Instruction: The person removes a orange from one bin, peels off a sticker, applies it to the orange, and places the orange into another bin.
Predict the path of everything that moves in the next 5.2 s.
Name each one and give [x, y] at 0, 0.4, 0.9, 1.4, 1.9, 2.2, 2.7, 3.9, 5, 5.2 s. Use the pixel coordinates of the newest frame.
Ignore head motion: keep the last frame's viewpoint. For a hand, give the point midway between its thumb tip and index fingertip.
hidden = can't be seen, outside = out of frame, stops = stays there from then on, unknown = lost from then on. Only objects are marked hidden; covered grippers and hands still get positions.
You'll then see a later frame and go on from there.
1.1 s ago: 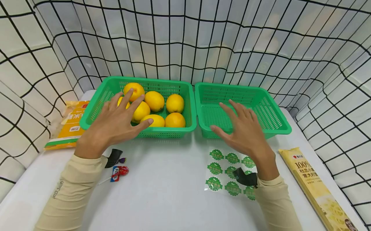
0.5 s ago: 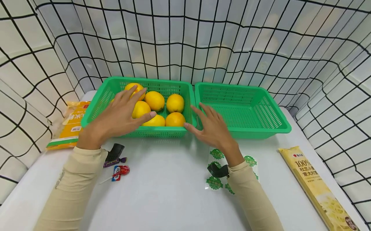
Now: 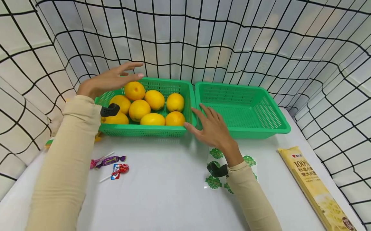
orange: [134, 91] [135, 91] [138, 90] [145, 82] [171, 145] [177, 157] [170, 153] [179, 159] [183, 154] [182, 154]
round green sticker: [216, 153] [216, 153] [216, 153] [216, 153] [216, 153] [216, 153] [216, 153] [217, 153] [187, 150] [183, 150]
left hand: [135, 71] [136, 83] [138, 85] [140, 74] [168, 139] [175, 159] [168, 152] [173, 155] [174, 151] [174, 151]

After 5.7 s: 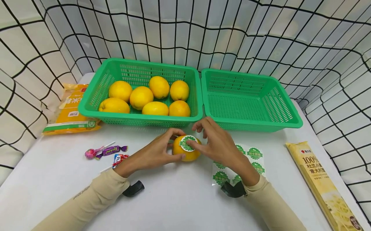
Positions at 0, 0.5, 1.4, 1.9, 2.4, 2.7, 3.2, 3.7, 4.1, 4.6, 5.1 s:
orange: [187, 148] [186, 147] [184, 147] [184, 149] [185, 148] [184, 148] [185, 149] [189, 150] [209, 154] [224, 159] [237, 137]
round green sticker: [188, 144] [186, 142] [185, 140] [185, 144] [186, 142] [186, 141] [187, 143] [191, 148] [214, 152] [229, 158] [245, 134]
left hand: [178, 145] [176, 143] [174, 140] [175, 139] [176, 139] [176, 138] [173, 140] [176, 143] [199, 132] [208, 96] [202, 94]
right hand: [183, 139] [181, 147] [184, 143] [180, 142] [185, 142] [185, 143] [180, 143] [178, 149] [199, 152] [213, 157] [224, 135]

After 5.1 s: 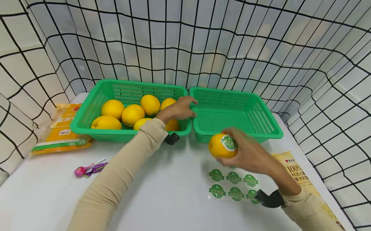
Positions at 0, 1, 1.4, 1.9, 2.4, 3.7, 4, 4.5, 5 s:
orange: [223, 146] [204, 110] [203, 108] [204, 109] [205, 110] [204, 108] stops
round green sticker: [229, 143] [206, 104] [203, 103] [206, 105] [207, 106] [204, 103] stops
right hand: [211, 145] [194, 109] [194, 107] [196, 106] [197, 108] [194, 106] stops

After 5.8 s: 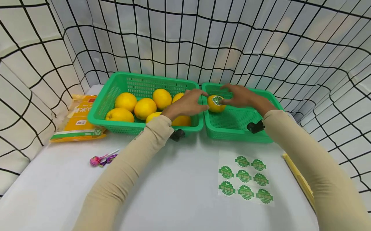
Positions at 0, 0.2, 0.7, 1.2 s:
left hand: [201, 101] [189, 95] [163, 87] [163, 92]
right hand: [213, 96] [212, 100] [192, 119] [192, 118]

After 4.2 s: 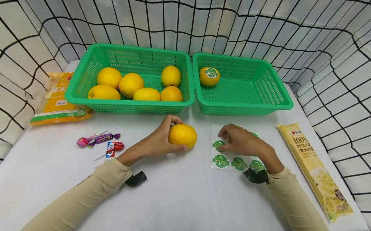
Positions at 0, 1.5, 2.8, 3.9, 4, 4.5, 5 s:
round green sticker: [219, 146] [187, 133] [183, 129] stops
left hand: [176, 134] [176, 132] [171, 128] [172, 125] [172, 126] [169, 128] [169, 129]
right hand: [211, 142] [182, 127] [181, 132] [178, 131] stops

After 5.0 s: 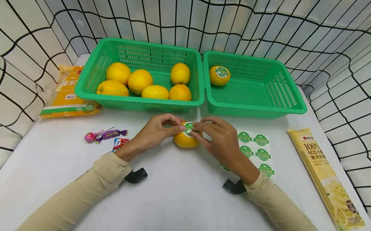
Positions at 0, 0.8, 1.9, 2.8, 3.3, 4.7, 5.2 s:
orange: [187, 135] [187, 136] [188, 137] [188, 137] [190, 138] [244, 118] [247, 80]
round green sticker: [188, 129] [191, 131] [191, 132] [192, 131] [195, 133] [253, 111] hidden
left hand: [177, 128] [177, 130] [177, 129] [177, 129] [184, 124] [206, 80] [205, 83]
right hand: [185, 131] [182, 129] [185, 127] [185, 131] [181, 136] [233, 118] [233, 78]

